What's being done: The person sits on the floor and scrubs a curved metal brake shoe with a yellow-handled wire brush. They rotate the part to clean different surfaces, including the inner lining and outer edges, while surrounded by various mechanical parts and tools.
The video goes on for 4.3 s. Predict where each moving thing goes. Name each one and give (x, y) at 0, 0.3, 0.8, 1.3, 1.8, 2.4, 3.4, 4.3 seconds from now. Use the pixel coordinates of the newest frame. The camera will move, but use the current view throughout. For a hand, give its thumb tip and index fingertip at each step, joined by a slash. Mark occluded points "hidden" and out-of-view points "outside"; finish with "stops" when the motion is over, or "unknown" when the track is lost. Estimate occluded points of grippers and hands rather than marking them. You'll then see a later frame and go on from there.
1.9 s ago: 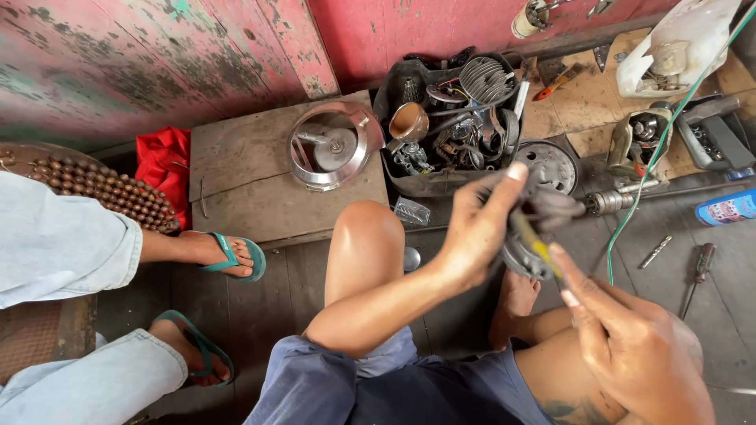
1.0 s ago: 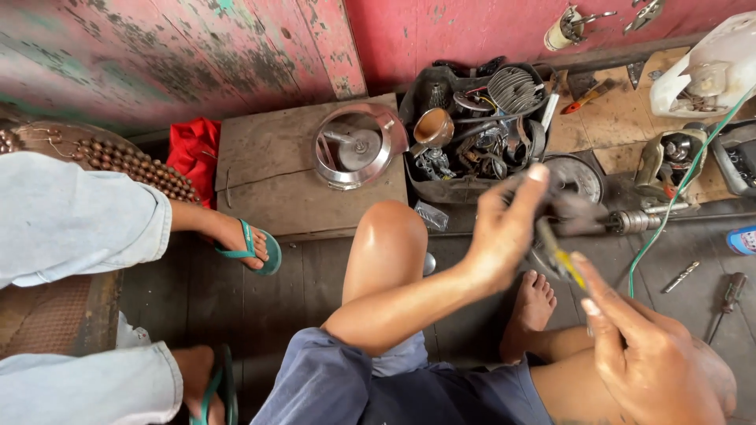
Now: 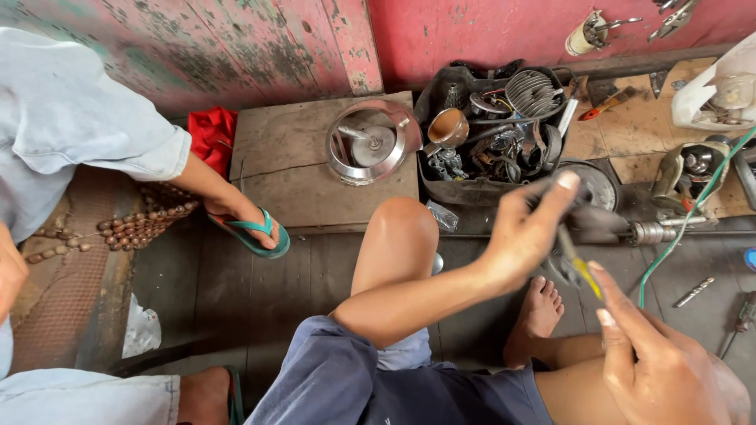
curved metal brake shoe: (562, 234) (565, 230) (565, 224) (556, 231) (552, 230) (528, 213) (531, 207) (527, 189)
yellow-handled wire brush: (582, 269) (587, 268) (584, 264) (575, 270) (573, 265) (557, 266) (555, 268) (600, 294)
left hand: (571, 179)/(590, 201) (575, 179)/(598, 190) (569, 178)/(593, 192) (563, 181)/(584, 193) (560, 177)/(586, 192) (524, 156)/(553, 169) (531, 158)/(564, 165) (536, 145)/(564, 146)
right hand: (615, 317)/(601, 261) (609, 306)/(604, 257) (606, 306)/(599, 256) (605, 311)/(595, 260) (602, 305)/(590, 261) (580, 313)/(567, 269) (582, 321)/(566, 273) (637, 350)/(612, 295)

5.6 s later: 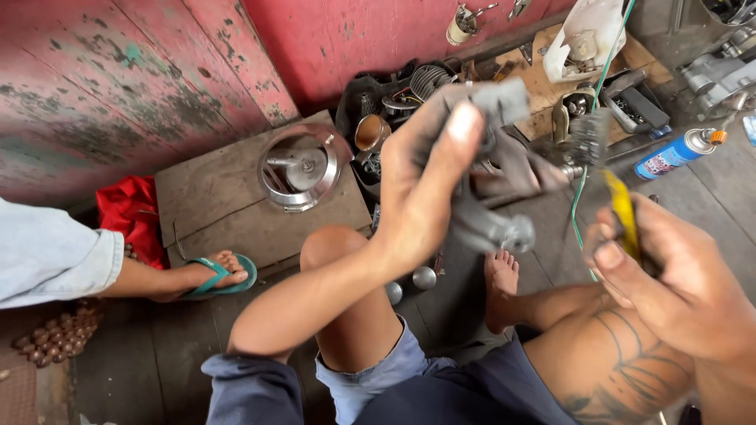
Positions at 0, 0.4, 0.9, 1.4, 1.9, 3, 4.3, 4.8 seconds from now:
curved metal brake shoe: (475, 177) (497, 171) (521, 143) (545, 127) (507, 142) (458, 144) (454, 134) (459, 137)
yellow-handled wire brush: (617, 195) (603, 151) (572, 119) (631, 76) (584, 118) (519, 170) (534, 163) (532, 167)
left hand: (473, 118)/(520, 100) (463, 108)/(501, 121) (497, 124)/(524, 82) (526, 91)/(531, 89) (516, 142)/(520, 148) (457, 170)/(456, 131) (454, 153)/(455, 122) (458, 158)/(457, 127)
right hand: (601, 250)/(601, 251) (607, 169)/(614, 212) (572, 137)/(555, 157) (593, 116)/(603, 125) (555, 153)/(573, 145) (543, 174)/(541, 168) (561, 169)/(565, 164) (561, 171)/(565, 169)

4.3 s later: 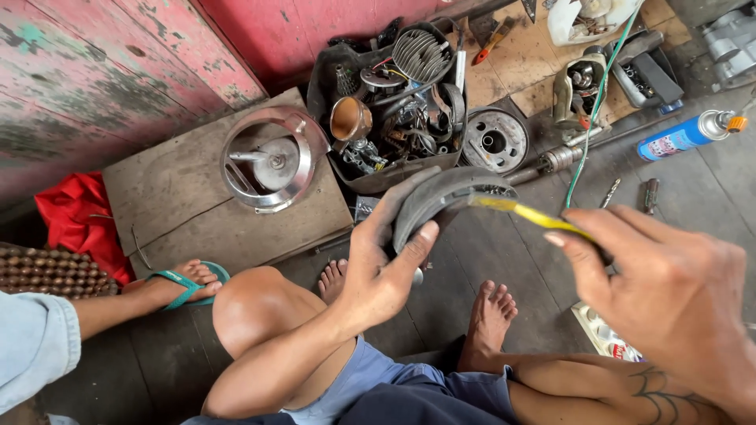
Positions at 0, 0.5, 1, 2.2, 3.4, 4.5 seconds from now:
curved metal brake shoe: (435, 192) (441, 194) (448, 199) (464, 189) (476, 224) (473, 219)
yellow-handled wire brush: (532, 215) (529, 219) (514, 223) (559, 160) (575, 192) (508, 253)
left hand: (434, 224)/(435, 172) (438, 226)/(438, 176) (444, 232)/(445, 184) (446, 232)/(451, 180) (456, 214)/(490, 251) (461, 213)/(504, 230)
right hand: (564, 228)/(569, 220) (564, 228)/(568, 227) (547, 234)/(557, 234) (528, 200)/(546, 204) (603, 209)/(591, 219) (533, 267)/(552, 271)

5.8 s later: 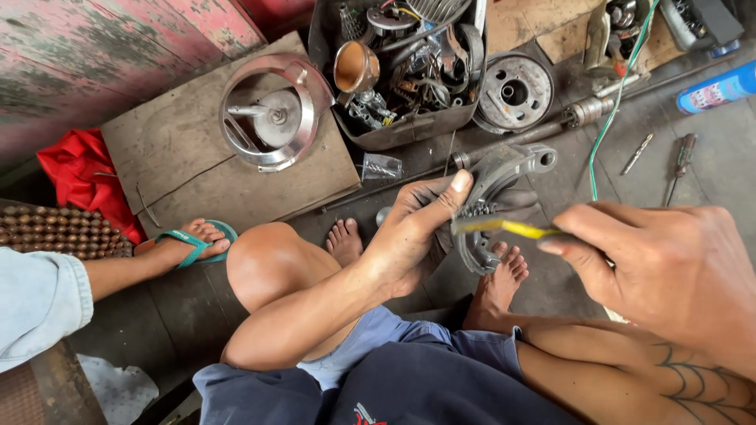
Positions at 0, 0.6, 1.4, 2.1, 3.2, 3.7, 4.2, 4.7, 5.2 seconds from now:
curved metal brake shoe: (482, 191) (472, 190) (402, 146) (423, 138) (421, 134) (402, 131) (406, 133) stops
yellow-handled wire brush: (520, 229) (506, 273) (545, 220) (540, 221) (535, 223) (555, 216) (552, 218) (540, 229) (536, 227)
left hand: (464, 175)/(464, 217) (456, 170)/(483, 197) (368, 129)/(432, 120) (402, 148)/(451, 124) (403, 153)/(456, 126) (375, 144)/(436, 119) (386, 152)/(439, 128) (387, 154)/(444, 130) (394, 152)/(443, 125)
right hand: (548, 232)/(572, 239) (540, 283)/(565, 272) (579, 230)/(585, 246) (570, 231)/(582, 241) (566, 235)/(573, 244) (583, 229)/(601, 245) (582, 231)/(599, 247) (570, 247)/(580, 245) (563, 245)/(572, 247)

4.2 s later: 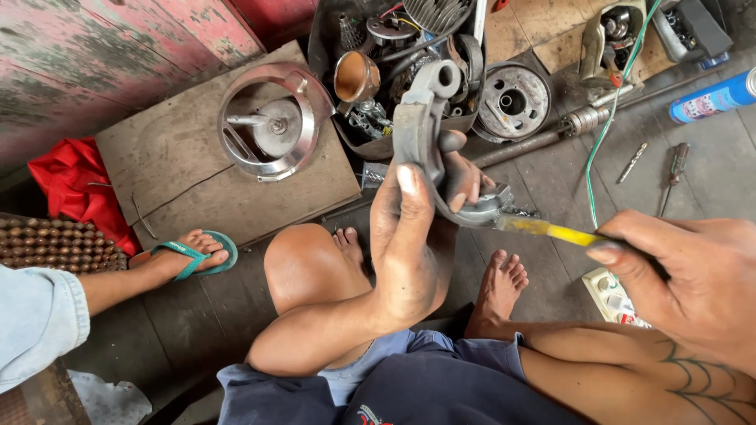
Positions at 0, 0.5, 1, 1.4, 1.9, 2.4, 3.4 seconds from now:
curved metal brake shoe: (428, 153) (431, 157) (432, 154) (441, 161) (472, 184) (500, 189) (438, 159)
yellow-handled wire brush: (565, 234) (552, 244) (548, 242) (542, 243) (543, 236) (567, 192) (557, 254)
left hand: (410, 174)/(459, 148) (412, 177)/(465, 151) (416, 174)/(463, 145) (427, 190)/(468, 156) (448, 214)/(495, 176) (482, 206)/(515, 205) (372, 177)/(466, 145)
right hand: (596, 247)/(613, 263) (584, 262)/(593, 260) (576, 260)/(584, 261) (572, 265)/(577, 259) (574, 260)/(577, 260) (593, 215)/(618, 242) (587, 277)/(585, 274)

